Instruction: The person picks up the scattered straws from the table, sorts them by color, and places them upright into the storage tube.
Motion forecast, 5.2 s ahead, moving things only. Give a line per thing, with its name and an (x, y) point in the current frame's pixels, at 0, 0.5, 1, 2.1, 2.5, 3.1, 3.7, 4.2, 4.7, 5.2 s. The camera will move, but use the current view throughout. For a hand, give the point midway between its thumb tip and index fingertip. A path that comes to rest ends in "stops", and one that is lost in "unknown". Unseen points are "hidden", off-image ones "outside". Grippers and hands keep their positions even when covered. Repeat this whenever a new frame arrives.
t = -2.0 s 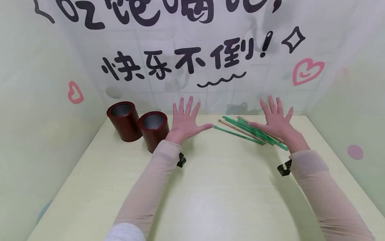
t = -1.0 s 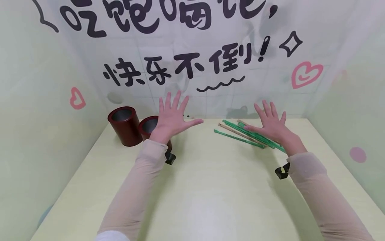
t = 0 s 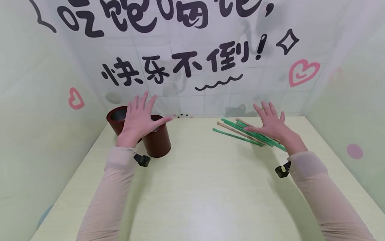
dark red storage tube: (156, 137) (156, 137) (156, 137) (156, 136) (162, 136) (168, 131) (164, 131) (162, 131) (163, 130) (166, 131)
green wrapped straw: (238, 137) (238, 137) (238, 137) (238, 137) (238, 137) (238, 137) (238, 137) (236, 138) (235, 128) (230, 116)
left hand: (158, 107) (152, 112) (147, 116) (143, 125) (149, 124) (156, 124) (158, 124) stops

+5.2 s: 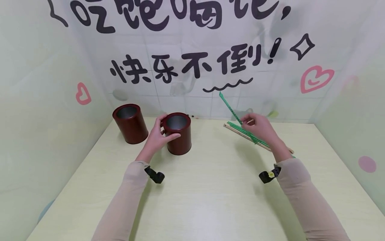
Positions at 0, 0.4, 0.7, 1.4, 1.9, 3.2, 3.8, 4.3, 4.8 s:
green wrapped straw: (238, 119) (234, 106) (229, 99) (196, 102) (184, 123) stops
green wrapped straw: (268, 142) (268, 142) (268, 142) (268, 142) (268, 142) (268, 142) (268, 142) (270, 140) (263, 129)
right hand: (236, 124) (231, 115) (224, 111) (188, 112) (206, 120) (263, 136) (279, 148) (282, 155) (274, 147)

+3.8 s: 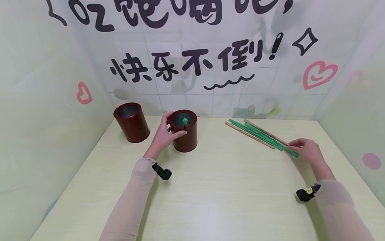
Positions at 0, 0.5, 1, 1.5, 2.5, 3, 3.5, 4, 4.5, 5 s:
green wrapped straw: (271, 139) (272, 138) (265, 127) (236, 109) (195, 117) stops
right hand: (282, 145) (285, 153) (276, 144) (256, 126) (233, 119) (251, 124) (262, 130) (264, 137) (261, 143) (258, 141)

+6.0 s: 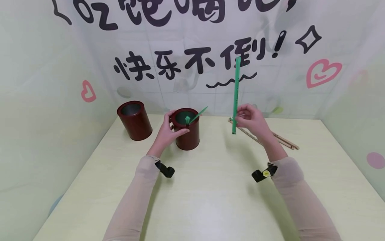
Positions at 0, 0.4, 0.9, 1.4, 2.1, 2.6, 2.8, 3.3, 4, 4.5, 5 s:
green wrapped straw: (236, 96) (225, 87) (209, 95) (202, 113) stops
green wrapped straw: (256, 131) (256, 131) (256, 131) (256, 131) (256, 131) (256, 131) (256, 131) (256, 131) (255, 134) (252, 126) (247, 113)
right hand: (230, 115) (209, 107) (194, 108) (197, 110) (230, 120) (248, 123) (251, 126) (255, 133) (255, 138) (251, 132) (244, 126)

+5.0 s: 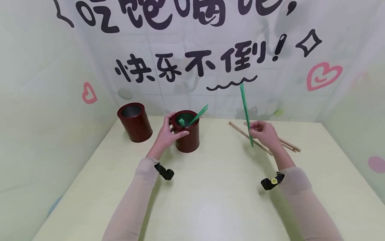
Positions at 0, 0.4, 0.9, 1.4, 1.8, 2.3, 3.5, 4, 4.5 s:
dark red storage tube: (186, 131) (186, 131) (186, 131) (186, 131) (186, 131) (190, 129) (194, 127) stops
dark red storage tube: (135, 123) (135, 123) (135, 123) (135, 123) (135, 123) (135, 123) (135, 123) (136, 122) (145, 126)
green wrapped straw: (247, 115) (235, 102) (213, 93) (196, 96) (183, 112) stops
left hand: (176, 121) (176, 120) (176, 121) (176, 120) (176, 121) (181, 118) (130, 107) (125, 114) (135, 118)
right hand: (245, 129) (229, 121) (203, 112) (191, 111) (192, 112) (213, 118) (240, 130) (247, 133) (250, 134)

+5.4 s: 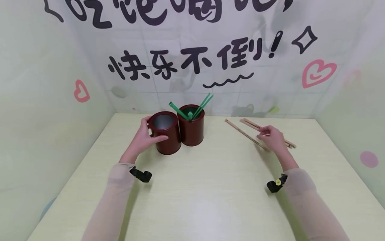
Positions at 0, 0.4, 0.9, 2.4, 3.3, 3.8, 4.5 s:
dark red storage tube: (192, 125) (195, 124) (201, 123) stops
dark red storage tube: (165, 133) (170, 132) (177, 132) stops
brown wrapped straw: (247, 135) (247, 135) (247, 132) (216, 106) (188, 121) stops
left hand: (155, 126) (160, 126) (167, 125) stops
right hand: (253, 133) (252, 142) (251, 141) (190, 118) (204, 122) (239, 124) (265, 125)

